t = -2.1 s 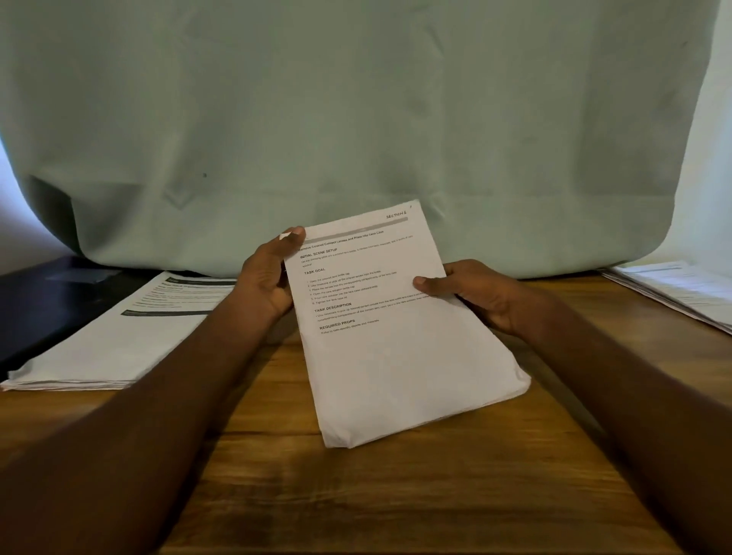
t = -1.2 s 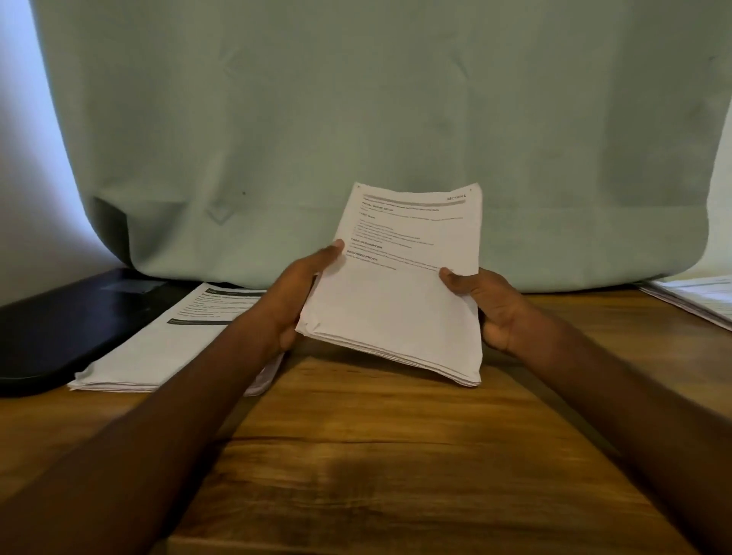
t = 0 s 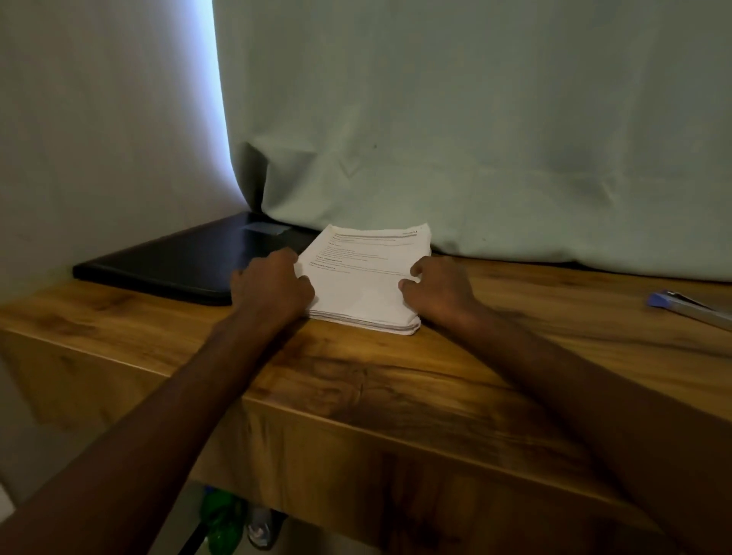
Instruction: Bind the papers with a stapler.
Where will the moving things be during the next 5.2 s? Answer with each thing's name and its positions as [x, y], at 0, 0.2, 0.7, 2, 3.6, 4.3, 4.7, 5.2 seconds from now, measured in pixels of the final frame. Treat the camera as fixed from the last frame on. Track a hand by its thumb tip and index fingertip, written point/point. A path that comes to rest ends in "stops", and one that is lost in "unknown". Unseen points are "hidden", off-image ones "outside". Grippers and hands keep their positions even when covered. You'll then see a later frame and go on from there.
stapled stack of printed papers: [364, 275] [364, 275] [391, 269] stops
left hand: [303, 277]/[295, 253] [305, 278]/[299, 251] [415, 236]/[403, 193] outside/[727, 315] outside outside outside outside
right hand: [403, 280]/[414, 275] [407, 277]/[417, 279] [468, 234]/[477, 203] outside outside outside outside outside

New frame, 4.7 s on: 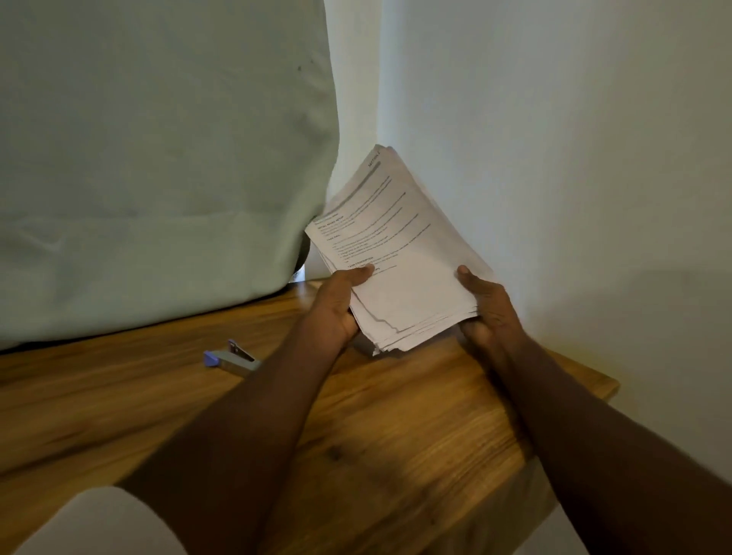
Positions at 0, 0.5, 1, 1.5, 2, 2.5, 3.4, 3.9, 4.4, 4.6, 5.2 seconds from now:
stack of printed papers with a crumpled corner: [398, 252] [278, 238] outside outside outside outside outside outside outside outside outside
left hand: [378, 276]/[375, 266] [245, 272]/[239, 244] outside outside outside outside outside outside outside outside outside
right hand: [450, 274]/[451, 276] [357, 301]/[348, 289] outside outside [184, 336]/[202, 337] outside outside outside/[13, 327] outside outside outside

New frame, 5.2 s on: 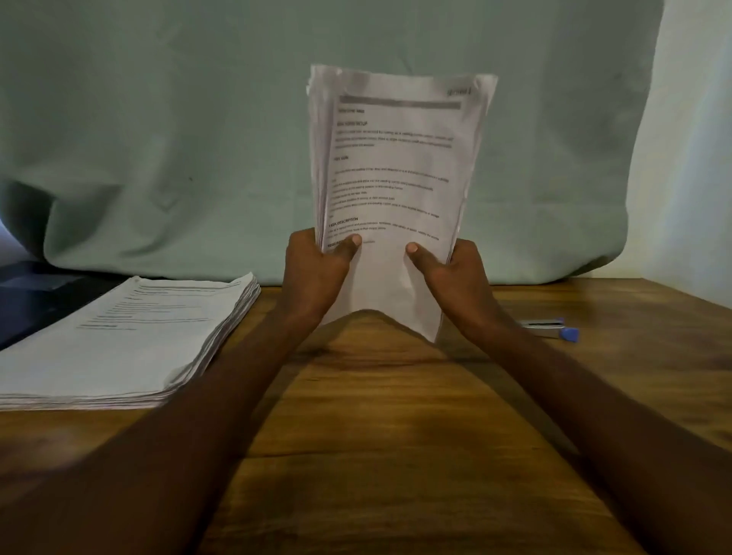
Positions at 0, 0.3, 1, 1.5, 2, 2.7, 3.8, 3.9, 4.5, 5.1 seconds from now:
stack of printed papers with a crumpled corner: [390, 203] [388, 206] [390, 198] [389, 206] [442, 199] [375, 227] [380, 224] [380, 237] [379, 248] [385, 249]
left hand: [354, 235]/[345, 225] [353, 241]/[343, 234] [350, 242]/[340, 234] [353, 248]/[341, 240] [346, 240]/[325, 244] [313, 250]/[298, 239] [330, 231]/[307, 220] [335, 245]/[309, 234] [338, 265]/[301, 250] [341, 278]/[308, 266]
right hand: [413, 244]/[414, 234] [414, 257]/[421, 248] [406, 267]/[421, 254] [408, 275]/[423, 256] [411, 276]/[410, 271] [445, 252]/[462, 241] [429, 244]/[436, 230] [424, 252]/[435, 238] [422, 279]/[436, 259] [420, 301]/[436, 277]

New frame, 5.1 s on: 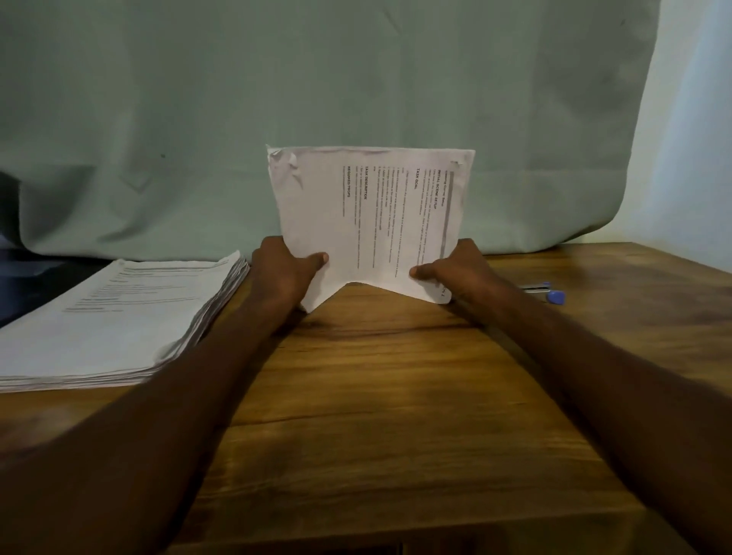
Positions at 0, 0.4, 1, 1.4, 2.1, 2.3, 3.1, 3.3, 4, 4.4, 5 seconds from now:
stack of printed papers with a crumpled corner: [372, 220] [375, 218] [353, 350] [351, 292] [356, 314] [368, 327] [379, 314] [369, 313] [361, 324] [364, 326] [373, 331]
small metal stapler with blue tip: [540, 293] [540, 293] [540, 293] [540, 293] [540, 293] [540, 293] [540, 293] [538, 294] [531, 297] [497, 294] [468, 235]
left hand: [328, 250]/[295, 240] [322, 235]/[322, 230] [311, 216]/[321, 264] [331, 262]/[329, 246] [312, 250]/[313, 247] [330, 257]/[332, 256] [346, 264]/[350, 261] [338, 266]/[339, 260] [335, 279]/[336, 274] [337, 279]/[339, 273] [348, 280]/[350, 274]
right hand: [408, 271]/[424, 246] [436, 237]/[442, 223] [436, 301]/[417, 290] [409, 244]/[399, 244] [383, 256]/[375, 257] [387, 251]/[385, 256] [410, 251]/[411, 243] [415, 232]/[414, 238] [496, 289]/[513, 285] [471, 282]/[474, 260] [466, 236]/[461, 223]

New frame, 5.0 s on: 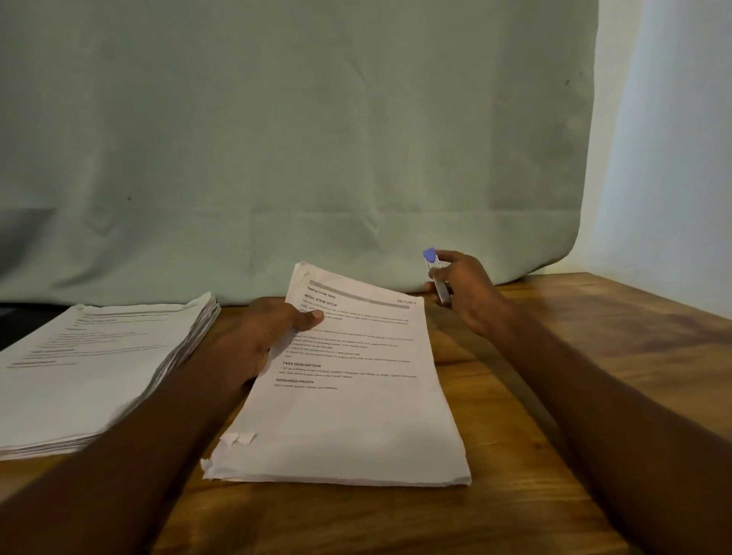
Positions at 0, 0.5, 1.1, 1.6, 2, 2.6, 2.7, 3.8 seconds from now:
stack of printed papers with a crumpled corner: [349, 372] [357, 393] [363, 405] [372, 405] [373, 405] [369, 402] [368, 402] [361, 398]
small metal stapler with blue tip: [437, 276] [372, 287] [370, 296] [370, 298] [361, 312] [362, 301] [363, 297] [357, 301]
left hand: [322, 321]/[324, 314] [347, 332]/[346, 317] [337, 300]/[341, 302] [342, 307]/[342, 306] [341, 304]/[342, 308] [349, 303]/[330, 295] [349, 305]/[339, 301] [341, 312]/[342, 307]
right hand: [435, 274]/[431, 261] [353, 305]/[361, 282] [354, 315]/[357, 292] [362, 303]/[360, 283] [350, 319]/[351, 297] [353, 303]/[351, 292] [353, 299]/[354, 290] [352, 297]/[348, 290]

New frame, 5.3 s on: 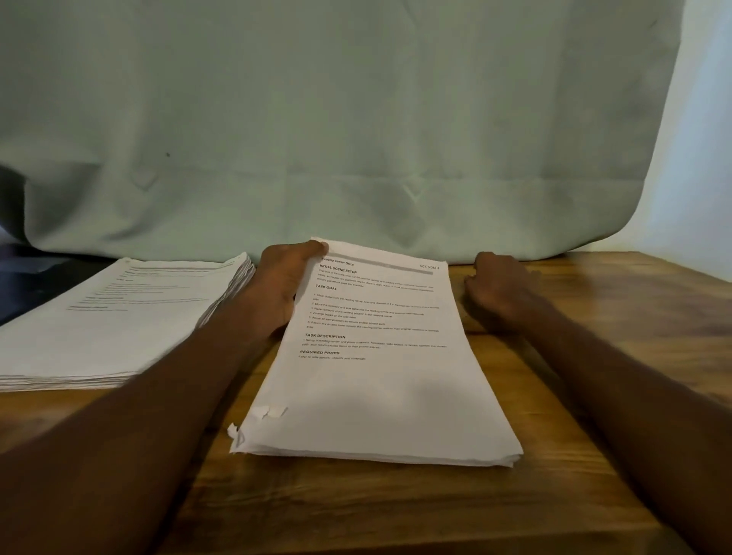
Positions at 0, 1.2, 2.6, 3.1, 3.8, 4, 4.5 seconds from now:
stack of printed papers with a crumpled corner: [375, 343] [392, 270] [387, 233] [361, 289] [119, 285] [100, 317] [156, 312]
left hand: [329, 247]/[327, 257] [350, 291]/[358, 280] [317, 295]/[314, 284] [312, 284]/[293, 287] [42, 268]/[25, 272] [36, 297]/[10, 304] [80, 317]/[71, 296]
right hand: [470, 274]/[477, 276] [431, 245]/[435, 234] [415, 269]/[417, 257] [402, 290]/[398, 284] [186, 297]/[202, 276] [161, 314]/[188, 306] [203, 306]/[222, 288]

